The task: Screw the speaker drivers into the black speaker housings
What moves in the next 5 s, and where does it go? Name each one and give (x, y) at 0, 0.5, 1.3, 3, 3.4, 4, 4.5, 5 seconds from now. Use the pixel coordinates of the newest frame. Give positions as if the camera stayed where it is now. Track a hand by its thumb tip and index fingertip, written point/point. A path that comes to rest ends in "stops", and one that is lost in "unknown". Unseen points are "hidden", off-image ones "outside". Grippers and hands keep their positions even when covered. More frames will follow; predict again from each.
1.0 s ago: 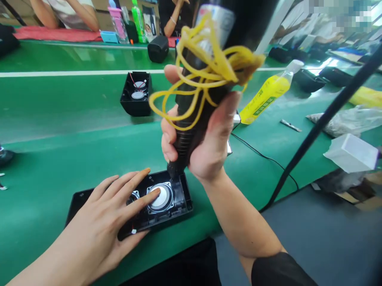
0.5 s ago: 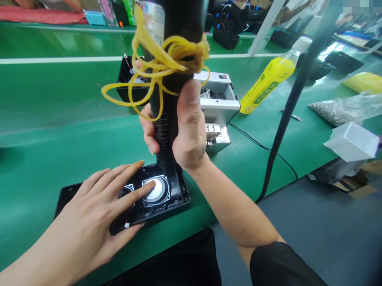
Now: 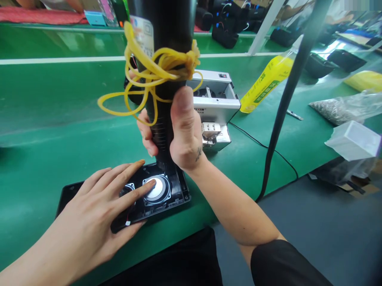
black electric screwdriver with yellow rubber bands: (162, 75) (127, 80) hidden hidden hidden hidden (82, 71) hidden
black speaker housing with two drivers: (127, 197) (125, 198) (133, 198) hidden (146, 196) (151, 194) stops
left hand: (139, 213)/(154, 185) (137, 214)/(155, 185) (142, 207)/(164, 186) unknown
right hand: (179, 77)/(154, 115) (148, 125)/(142, 131) unknown

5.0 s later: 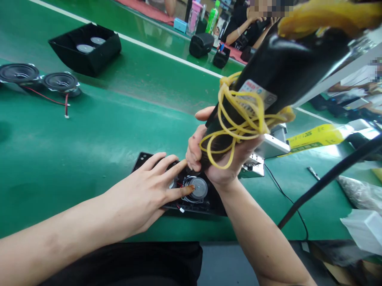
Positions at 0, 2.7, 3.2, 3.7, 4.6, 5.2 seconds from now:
black electric screwdriver with yellow rubber bands: (254, 99) outside outside outside (281, 95) (245, 104)
black speaker housing with two drivers: (180, 187) hidden hidden (172, 189) (179, 190) (178, 190)
right hand: (263, 138)/(200, 119) outside/(357, 130) outside/(363, 121) unknown

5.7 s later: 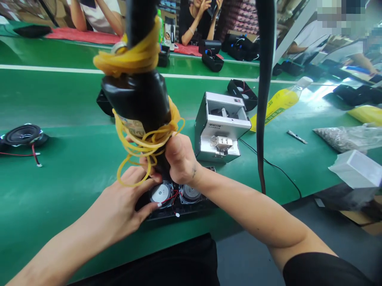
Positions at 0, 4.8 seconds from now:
black electric screwdriver with yellow rubber bands: (146, 123) (342, 41)
left hand: (154, 198)/(160, 182) (143, 213)/(157, 200)

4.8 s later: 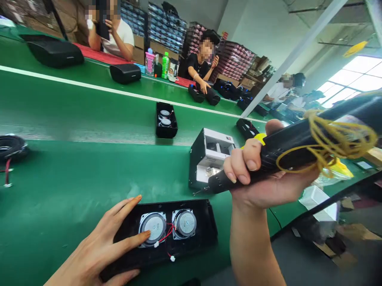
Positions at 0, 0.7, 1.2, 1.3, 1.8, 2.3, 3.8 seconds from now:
black electric screwdriver with yellow rubber bands: (301, 145) (162, 149) (151, 153) (151, 153) (148, 157) (156, 150) (193, 145)
left hand: (129, 252)/(149, 235) (139, 259)/(153, 230) (141, 258)/(154, 229) (141, 259)/(154, 229) (141, 259)/(154, 229) (142, 257)/(155, 227) (143, 225)/(144, 227)
right hand: (352, 152)/(275, 125) (188, 150)/(136, 146) (172, 152)/(130, 150) (172, 153)/(129, 151) (168, 156)/(125, 153) (175, 150)/(139, 148) (210, 148)/(176, 129)

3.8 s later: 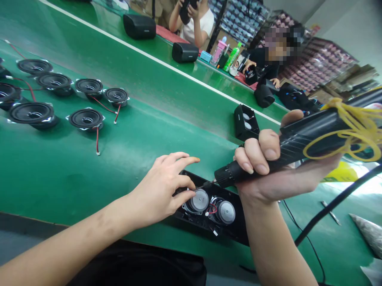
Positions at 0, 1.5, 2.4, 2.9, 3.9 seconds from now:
black electric screwdriver with yellow rubber bands: (322, 135) (267, 132) (276, 132) (331, 140) outside
left hand: (194, 192)/(192, 193) (194, 206)/(189, 179) (195, 206)/(189, 182) (192, 191)/(200, 182) (199, 196)/(201, 201)
right hand: (367, 143)/(297, 115) (290, 131)/(236, 126) (290, 128)/(237, 121) outside/(326, 119) unknown

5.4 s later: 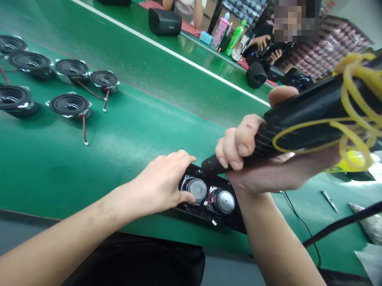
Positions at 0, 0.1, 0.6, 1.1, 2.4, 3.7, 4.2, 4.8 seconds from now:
black electric screwdriver with yellow rubber bands: (328, 115) (303, 115) (274, 117) (272, 118) outside outside outside outside
black speaker housing with two drivers: (201, 194) (201, 194) (201, 194) (200, 192) (203, 194) (199, 186) (200, 187) (205, 187)
left hand: (193, 197)/(197, 165) (193, 196)/(195, 167) (194, 197)/(191, 172) (192, 195)/(190, 169) (189, 212)/(218, 181) (191, 197)/(221, 189) (191, 196)/(221, 189) (193, 199)/(222, 191)
right hand: (365, 98)/(278, 94) (364, 93)/(267, 95) unknown

